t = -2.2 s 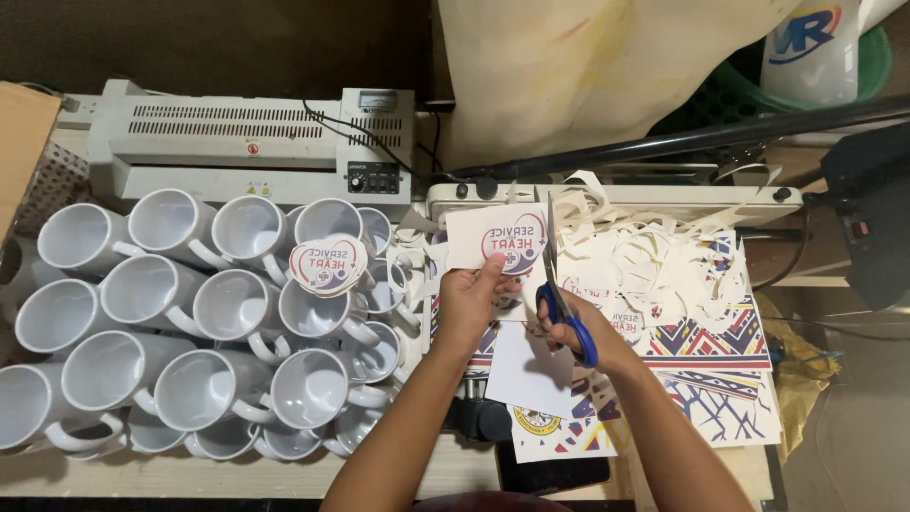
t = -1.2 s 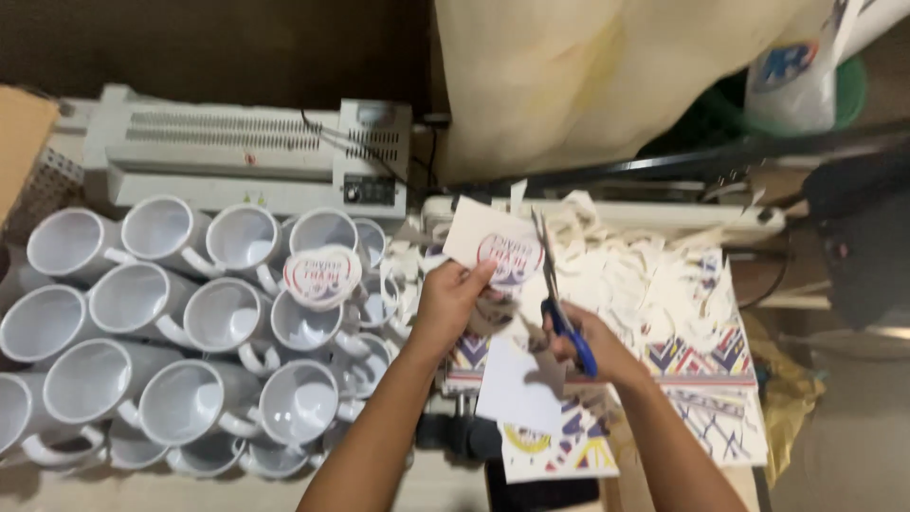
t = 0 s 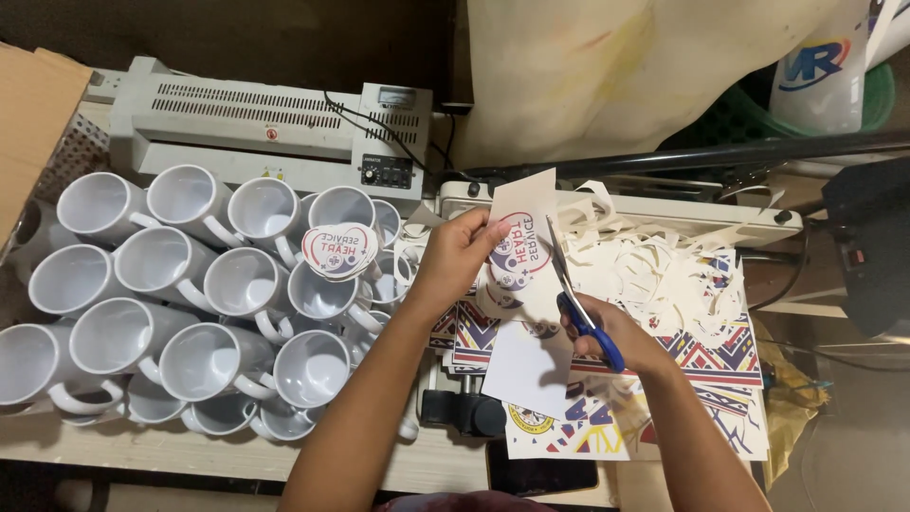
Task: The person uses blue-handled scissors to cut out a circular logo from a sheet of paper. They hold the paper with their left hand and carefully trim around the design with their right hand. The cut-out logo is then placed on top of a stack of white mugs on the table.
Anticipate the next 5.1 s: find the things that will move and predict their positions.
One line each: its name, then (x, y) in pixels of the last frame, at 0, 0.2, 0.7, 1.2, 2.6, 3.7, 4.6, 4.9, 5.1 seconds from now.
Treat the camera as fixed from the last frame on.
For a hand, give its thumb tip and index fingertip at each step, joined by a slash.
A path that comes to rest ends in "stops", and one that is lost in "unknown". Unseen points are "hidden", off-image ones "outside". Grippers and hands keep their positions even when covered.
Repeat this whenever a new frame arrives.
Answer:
blue-handled scissors: (572, 300) (573, 299) (568, 301) (553, 300) (557, 294) (562, 296) stops
paper piece with Service Heart logo: (520, 246) (520, 247) (519, 255) (521, 254) (520, 252) (518, 259) (513, 263) (507, 259) (504, 261)
left hand: (507, 226)/(511, 232) (506, 223)/(512, 224) (512, 230)/(513, 229) (515, 235)/(517, 230) (513, 253)/(508, 238) (508, 244)/(513, 245) (509, 248)/(510, 246) (503, 242)/(504, 237) (500, 240)/(499, 234)
right hand: (578, 351)/(563, 323) (577, 351)/(566, 323) (585, 352)/(567, 331) (574, 347)/(546, 332) (553, 338)/(549, 321) (572, 342)/(551, 320) (567, 351)/(553, 331) stops

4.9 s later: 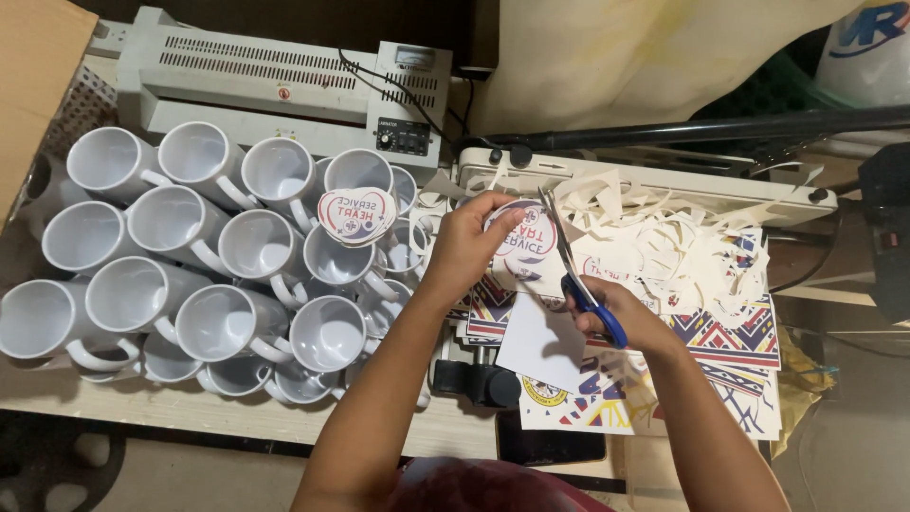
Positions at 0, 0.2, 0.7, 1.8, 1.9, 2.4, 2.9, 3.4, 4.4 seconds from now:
blue-handled scissors: (576, 279) (575, 280) (570, 285) (328, 156) (322, 157) (452, 160) (583, 257) (565, 235) (624, 240)
paper piece with Service Heart logo: (523, 233) (520, 235) (514, 237) (318, 204) (314, 202) (347, 216) stops
paper strip printed with Service Heart logo: hidden hidden hidden hidden hidden hidden (564, 243) (533, 241) (539, 246)
left hand: (521, 214)/(523, 210) (518, 213)/(517, 206) (511, 215)/(507, 208) (313, 200)/(292, 175) (315, 208)/(294, 182) (455, 294)/(452, 269) (511, 238)/(509, 232) (512, 237)/(511, 222) (446, 225)/(444, 206)
right hand: (575, 326)/(570, 308) (573, 328)/(571, 311) (566, 326)/(568, 317) (339, 200)/(346, 183) (346, 186)/(340, 171) (434, 195)/(461, 184) (571, 272)/(587, 257) (543, 258)/(566, 250) (585, 250)/(588, 250)

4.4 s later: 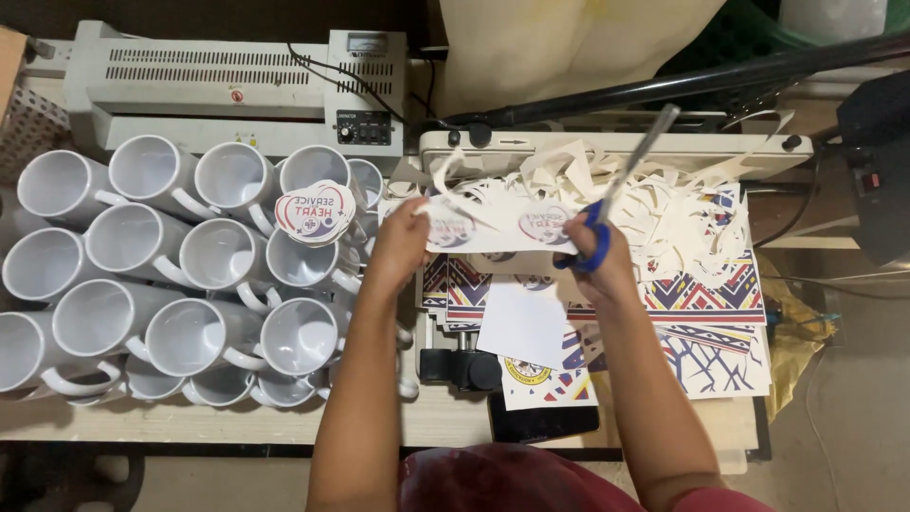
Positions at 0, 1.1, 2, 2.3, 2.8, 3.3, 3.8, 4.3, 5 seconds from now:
blue-handled scissors: (604, 210) (590, 250) (495, 264) (495, 260) (499, 260) (513, 254) (531, 255) (541, 260) (557, 257)
Service Heart logo cut-out: (449, 225) (447, 187) (470, 184) (467, 182) (471, 181) (485, 193) (497, 202) (495, 204) (496, 214)
paper strip printed with Service Heart logo: (519, 225) (529, 141) (546, 105) (548, 111) (553, 117) (583, 143) (601, 185) (601, 202) (582, 206)
left hand: (422, 213)/(419, 194) (436, 201)/(437, 200) (461, 207)/(461, 206) (456, 204)/(457, 196) (456, 203)/(467, 205) (467, 209)/(475, 218) (472, 206)/(479, 205) (467, 203)/(474, 201) (469, 199)/(478, 192)
right hand: (565, 225)/(569, 225) (563, 288)/(557, 265) (504, 308)/(471, 293) (494, 306)/(477, 293) (484, 303)/(484, 295) (506, 297)/(496, 283) (530, 302)/(512, 282) (527, 297)/(530, 285) (555, 302)/(552, 282)

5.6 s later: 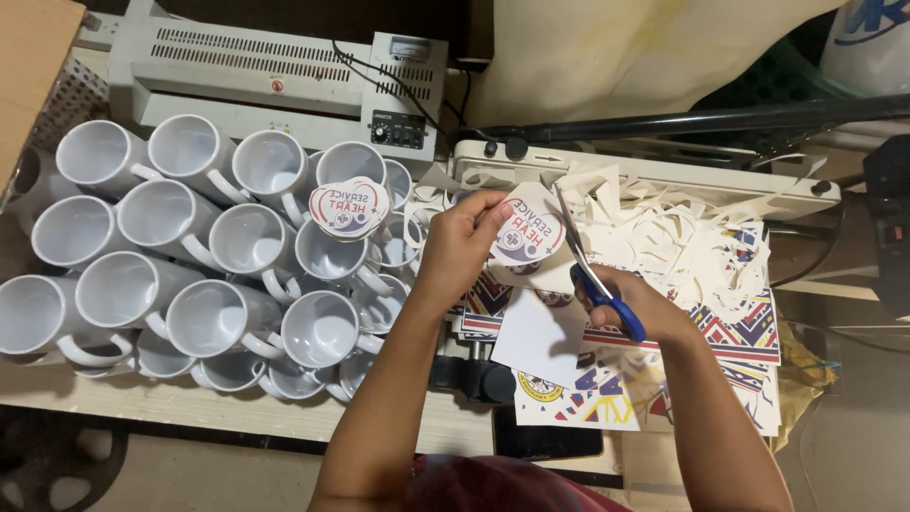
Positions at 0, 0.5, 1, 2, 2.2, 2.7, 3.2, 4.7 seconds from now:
blue-handled scissors: (587, 274) (588, 275) (580, 273) (569, 271) (561, 272) (552, 270) (560, 268) (559, 277)
Service Heart logo cut-out: (525, 229) (512, 225) (509, 212) (525, 217) (527, 217) (528, 222) (527, 224) (503, 218)
paper strip printed with Service Heart logo: (557, 202) (544, 189) (555, 185) stops
left hand: (508, 210)/(512, 202) (506, 193)/(505, 179) (522, 226)/(505, 206) (523, 224)/(513, 195) (523, 225)/(516, 199) (526, 228)/(518, 205) (525, 231)/(520, 205) (481, 210)/(481, 198)
right hand: (597, 321)/(582, 300) (592, 330)/(595, 305) (588, 322)/(580, 300) (588, 319)/(564, 302) (575, 317)/(556, 309) (583, 310)/(534, 306) (569, 310)/(554, 300) (554, 317)/(561, 307)

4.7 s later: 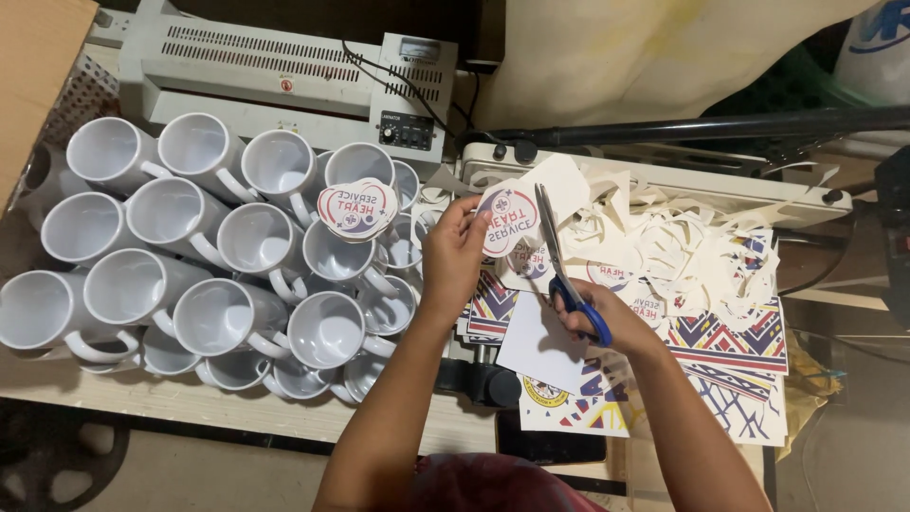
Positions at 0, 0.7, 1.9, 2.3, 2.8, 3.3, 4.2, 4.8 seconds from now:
blue-handled scissors: (562, 282) (566, 279) (567, 287) (567, 287) (561, 282) (560, 277) (558, 257) (367, 157)
Service Heart logo cut-out: (508, 222) (516, 234) (511, 242) (508, 244) (498, 223) (513, 227) (490, 231) (341, 204)
paper strip printed with Service Heart logo: (559, 186) (560, 202) (555, 203) (550, 205) (555, 203) (559, 202) (529, 206) (529, 206)
left hand: (485, 213)/(486, 202) (502, 224)/(497, 209) (501, 214)/(499, 203) (505, 214)/(500, 199) (503, 224)/(486, 205) (515, 238)/(518, 225) (466, 232)/(480, 215) (327, 187)/(337, 170)
right hand: (556, 322)/(563, 312) (576, 321)/(566, 310) (575, 332)/(567, 312) (578, 334)/(570, 315) (564, 325)/(564, 312) (572, 322)/(559, 307) (559, 293)/(538, 279) (379, 177)/(383, 165)

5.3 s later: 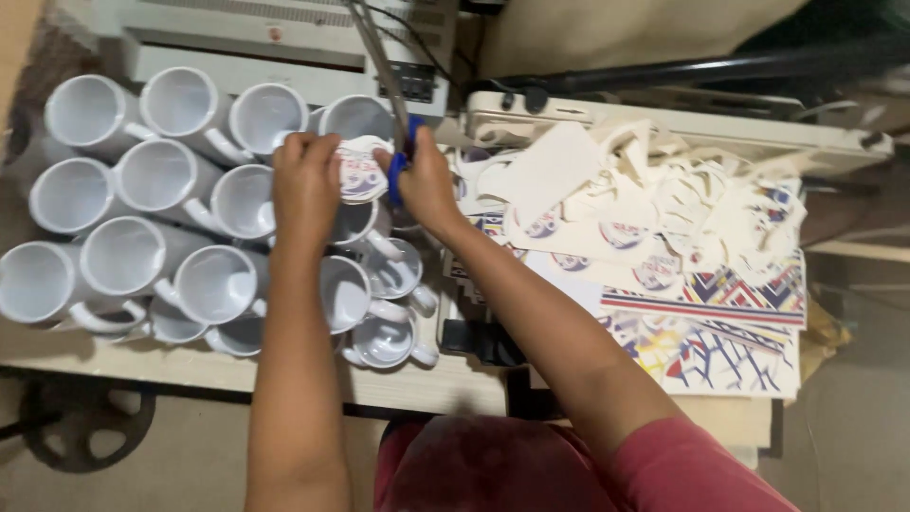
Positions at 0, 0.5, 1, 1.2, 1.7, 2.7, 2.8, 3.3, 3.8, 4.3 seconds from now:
blue-handled scissors: (400, 128) (600, 213) (623, 221) (648, 214) (657, 186) (566, 268) (566, 269) (571, 266) (635, 199) (578, 241)
Service Heart logo cut-out: (355, 168) (378, 177) stops
paper strip printed with Service Heart logo: (549, 168) (549, 168) (567, 184) (564, 157) (581, 219) (554, 161) (556, 161) (545, 194) (558, 200) (511, 172)
left hand: (340, 159)/(339, 139) (544, 253)/(555, 242) (554, 211)/(554, 199) (549, 188)/(549, 182) (538, 200)/(532, 177) (512, 185)/(512, 187) (512, 186)/(512, 188) (522, 204)/(525, 203) (540, 217)/(540, 204) (515, 199)/(517, 190)
right hand: (380, 148)/(410, 140) (579, 231)/(607, 222) (599, 242)/(626, 238) (611, 227)/(622, 211) (638, 219)/(642, 205) (554, 304)/(556, 298) (553, 305)/(554, 300) (558, 289)/(556, 295) (586, 217)/(589, 201) (585, 279)/(551, 244)

